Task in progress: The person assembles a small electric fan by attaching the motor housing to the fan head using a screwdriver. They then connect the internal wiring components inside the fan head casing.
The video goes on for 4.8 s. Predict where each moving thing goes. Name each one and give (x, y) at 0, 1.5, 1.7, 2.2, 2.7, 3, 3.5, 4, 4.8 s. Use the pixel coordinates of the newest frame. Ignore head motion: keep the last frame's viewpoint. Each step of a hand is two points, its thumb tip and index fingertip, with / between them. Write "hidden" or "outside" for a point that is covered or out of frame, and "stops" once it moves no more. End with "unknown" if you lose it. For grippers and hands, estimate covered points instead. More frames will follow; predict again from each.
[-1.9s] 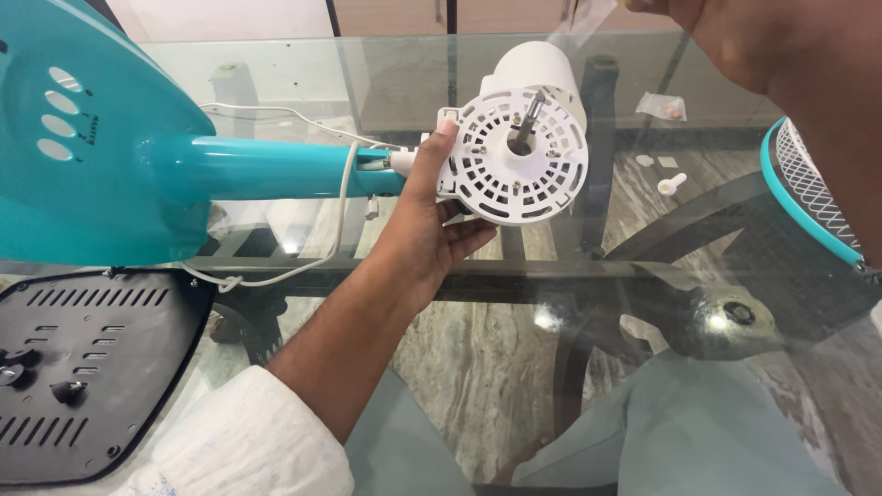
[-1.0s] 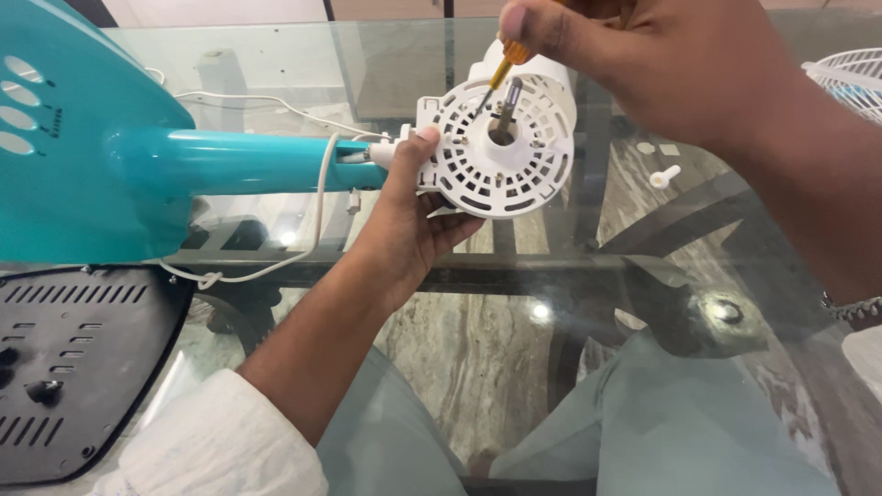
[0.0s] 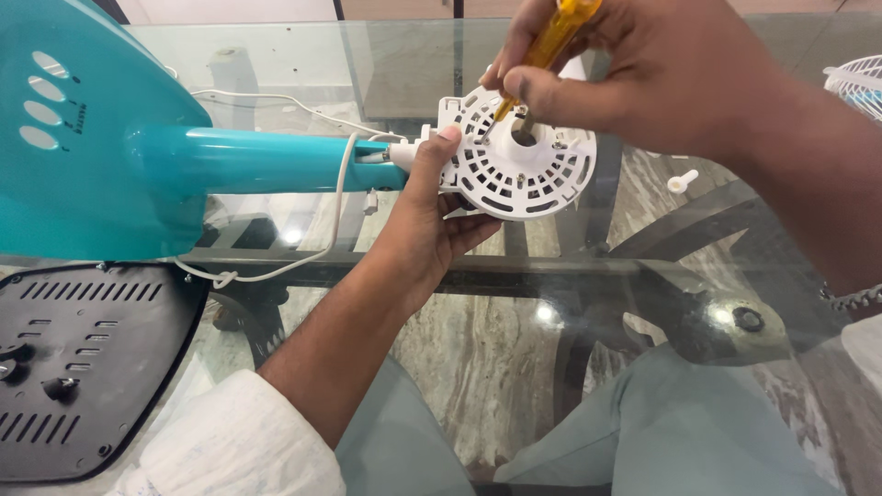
yellow-handled screwdriver: (535, 62) (504, 60) (502, 54) (485, 60) (503, 72) (488, 66) (501, 72) (502, 95) (507, 78)
right hand: (516, 86)/(509, 72) (558, 18)/(528, 22) (557, 15)/(522, 27) (501, 40)/(496, 26) (503, 46)/(506, 11) (532, 52)/(500, 35) (526, 60)/(521, 45) (527, 106)/(520, 64) (518, 82)/(528, 55)

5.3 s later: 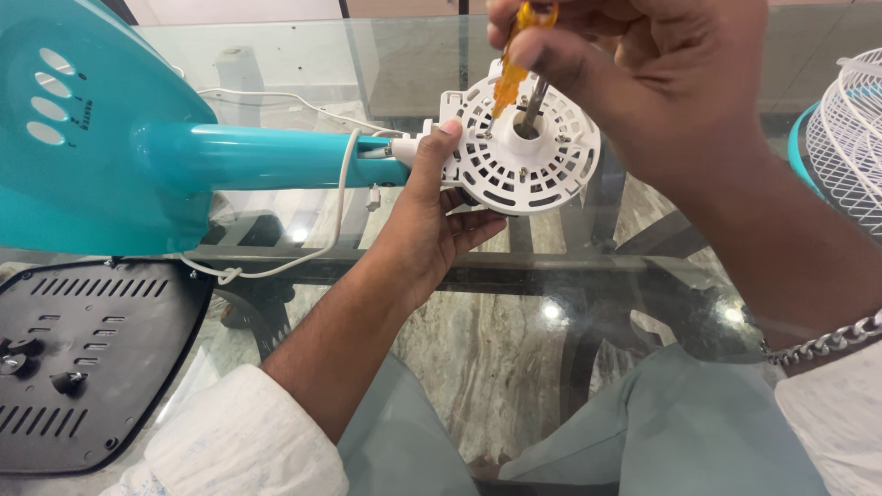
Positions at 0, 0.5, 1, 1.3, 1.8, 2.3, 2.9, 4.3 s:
yellow-handled screwdriver: (511, 76) (515, 59) (519, 68) (512, 67) (511, 70) (521, 79) (526, 80) (682, 191)
left hand: (447, 127)/(484, 155) (448, 128)/(480, 158) (445, 127)/(483, 155) (444, 127)/(484, 156) (446, 126)/(484, 157) (443, 125)/(483, 154) (443, 123)/(483, 157) (437, 119)/(475, 138)
right hand: (556, 57)/(548, 41) (508, 67)/(514, 30) (515, 62)/(541, 28) (539, 59)/(539, 46) (514, 43)/(527, 31) (515, 51)/(548, 33) (510, 22)/(565, 35) (641, 202)/(670, 193)

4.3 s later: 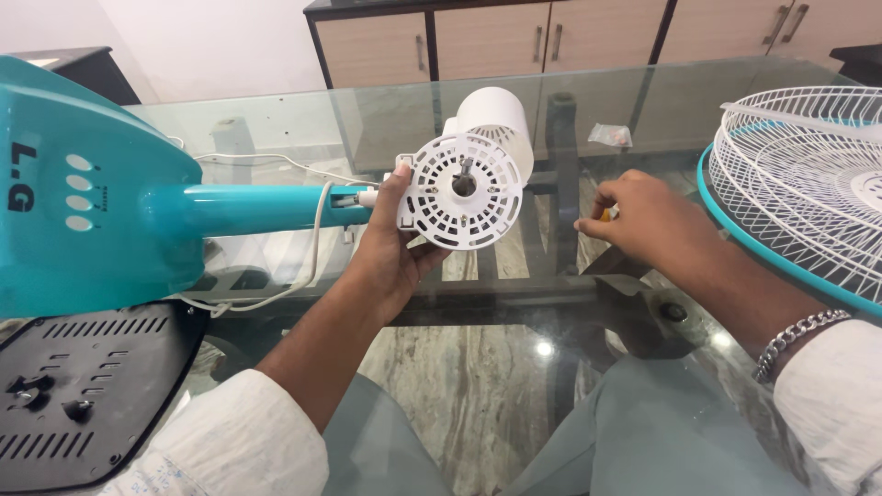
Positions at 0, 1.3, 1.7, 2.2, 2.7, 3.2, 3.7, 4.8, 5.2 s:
yellow-handled screwdriver: (606, 216) (589, 193) stops
white cylindrical motor housing cover: (493, 121) (493, 121) (493, 121) (493, 121) (493, 121) (493, 121) (493, 121) (467, 133) (461, 130)
left hand: (399, 170)/(435, 184) (417, 188)/(448, 202) (426, 194)/(449, 204) (408, 181)/(442, 198) (393, 176)/(432, 195) (402, 181)/(442, 204) (383, 184)/(431, 201) (400, 191)/(432, 197) (408, 192)/(432, 205)
right hand: (579, 229)/(604, 220) (487, 233)/(500, 154) (487, 232)/(500, 154) (482, 249)/(490, 156) (489, 262)/(504, 189) (530, 170)/(543, 153) (512, 177)/(567, 128) (508, 202)/(504, 118) (514, 204)/(502, 117)

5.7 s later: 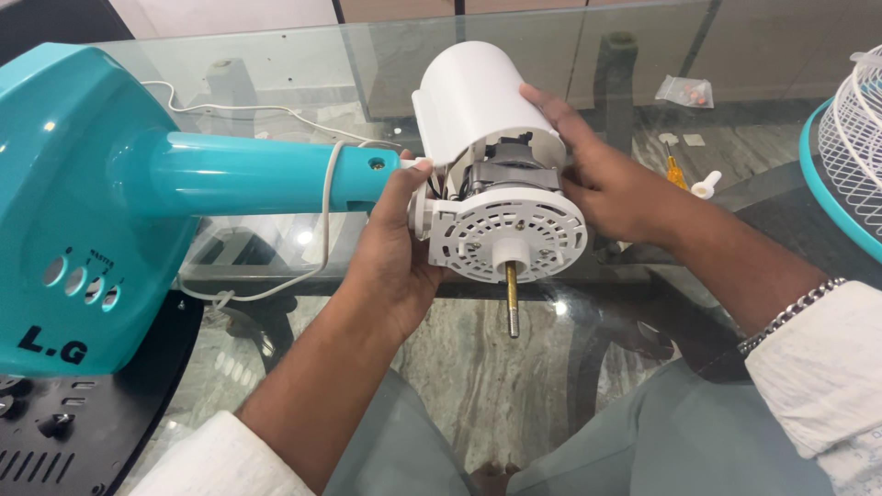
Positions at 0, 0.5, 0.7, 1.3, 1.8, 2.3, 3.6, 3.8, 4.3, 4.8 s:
teal table fan body with motor head: (207, 172) (200, 157) (190, 156) (182, 154) (189, 153) (175, 168) (182, 175) (180, 170) (179, 175) (182, 178)
white cylindrical motor housing cover: (482, 102) (493, 116) (497, 114) (500, 151) (500, 141) (492, 160) (472, 152) (470, 147) (468, 144) (468, 131)
left hand: (417, 165)/(429, 162) (401, 159)/(455, 177) (399, 159)/(447, 176) (391, 158)/(414, 145) (419, 165)/(420, 145) (385, 163)/(444, 162) (347, 162)/(394, 152) (344, 157)/(392, 147) (340, 160)/(387, 149) (332, 155)/(402, 142)
right hand: (544, 186)/(522, 89) (565, 230)/(545, 117) (596, 173)/(566, 88) (529, 113)/(532, 107) (531, 88)/(520, 71) (515, 119)/(519, 101) (536, 172)/(506, 126) (539, 164)/(508, 124) (546, 170)/(510, 128) (500, 241)/(520, 115)

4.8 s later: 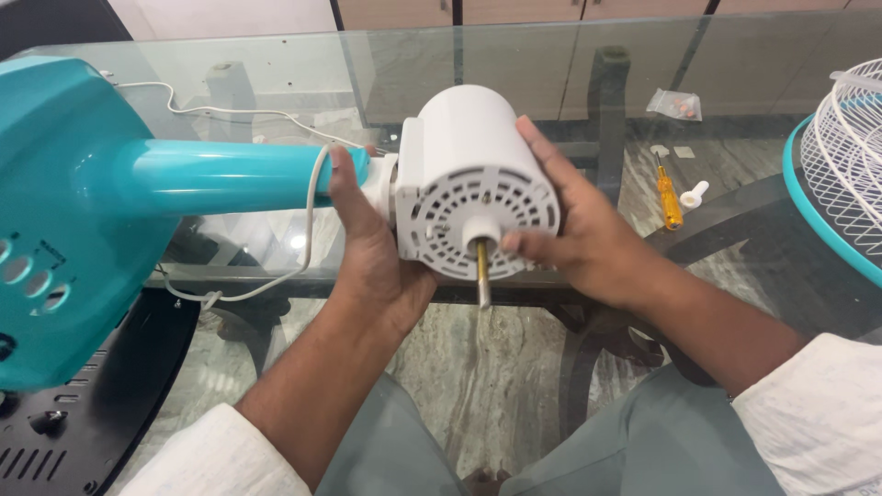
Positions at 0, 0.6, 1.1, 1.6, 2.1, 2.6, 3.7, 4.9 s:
teal table fan body with motor head: (187, 176) (197, 184) (201, 187) (197, 172) (203, 165) (178, 157) (179, 195) (188, 190)
white cylindrical motor housing cover: (471, 135) (481, 118) (480, 106) (485, 102) hidden hidden hidden hidden
left hand: (337, 156)/(405, 145) (491, 233)/(470, 175) (493, 231)/(464, 171) (488, 227)/(466, 175) (480, 225)/(458, 172) (416, 223)/(453, 153) (399, 164)/(467, 151) (415, 174)/(479, 157)
right hand: (501, 243)/(522, 120) (542, 156)/(525, 141) (546, 152)/(538, 133) (569, 179)/(526, 122) (569, 217)/(547, 138) (582, 209)/(526, 161) (579, 167)/(512, 157) (603, 170)/(531, 157)

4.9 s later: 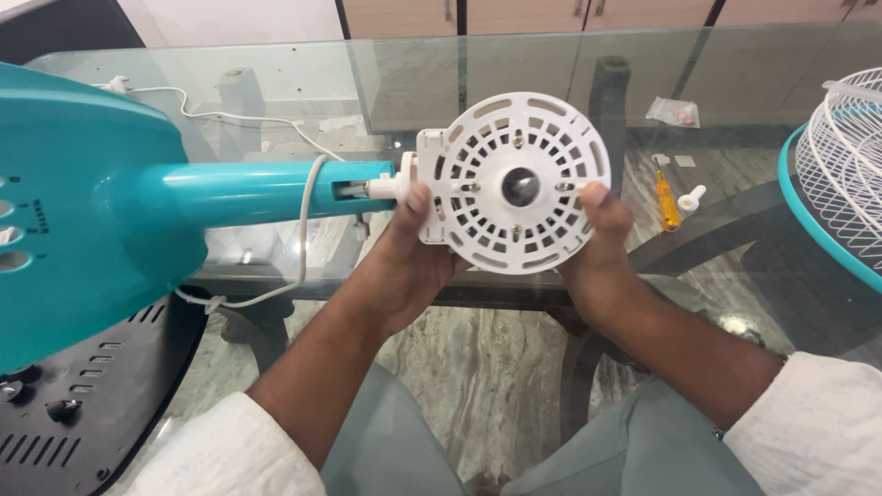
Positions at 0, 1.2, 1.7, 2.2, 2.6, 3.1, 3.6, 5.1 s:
teal table fan body with motor head: (200, 196) (195, 123) (190, 129) (205, 161) (211, 162) (221, 167) (220, 168) (219, 178)
white cylindrical motor housing cover: hidden (508, 195) (506, 195) (482, 162) (490, 135) (494, 191) (496, 234) (509, 230)
left hand: (419, 182)/(482, 167) (405, 181)/(446, 150) (409, 191)/(448, 144) (359, 176)/(426, 133) (355, 146)/(468, 145) (472, 224)/(465, 182) (454, 194)/(449, 158) (525, 201)/(530, 158)
right hand: (604, 181)/(533, 167) (572, 146)/(554, 128) (554, 131)/(486, 162) (573, 291)/(559, 115) (539, 265)/(551, 119) (605, 171)/(526, 155) (597, 130)/(523, 166) (577, 133)/(548, 88)

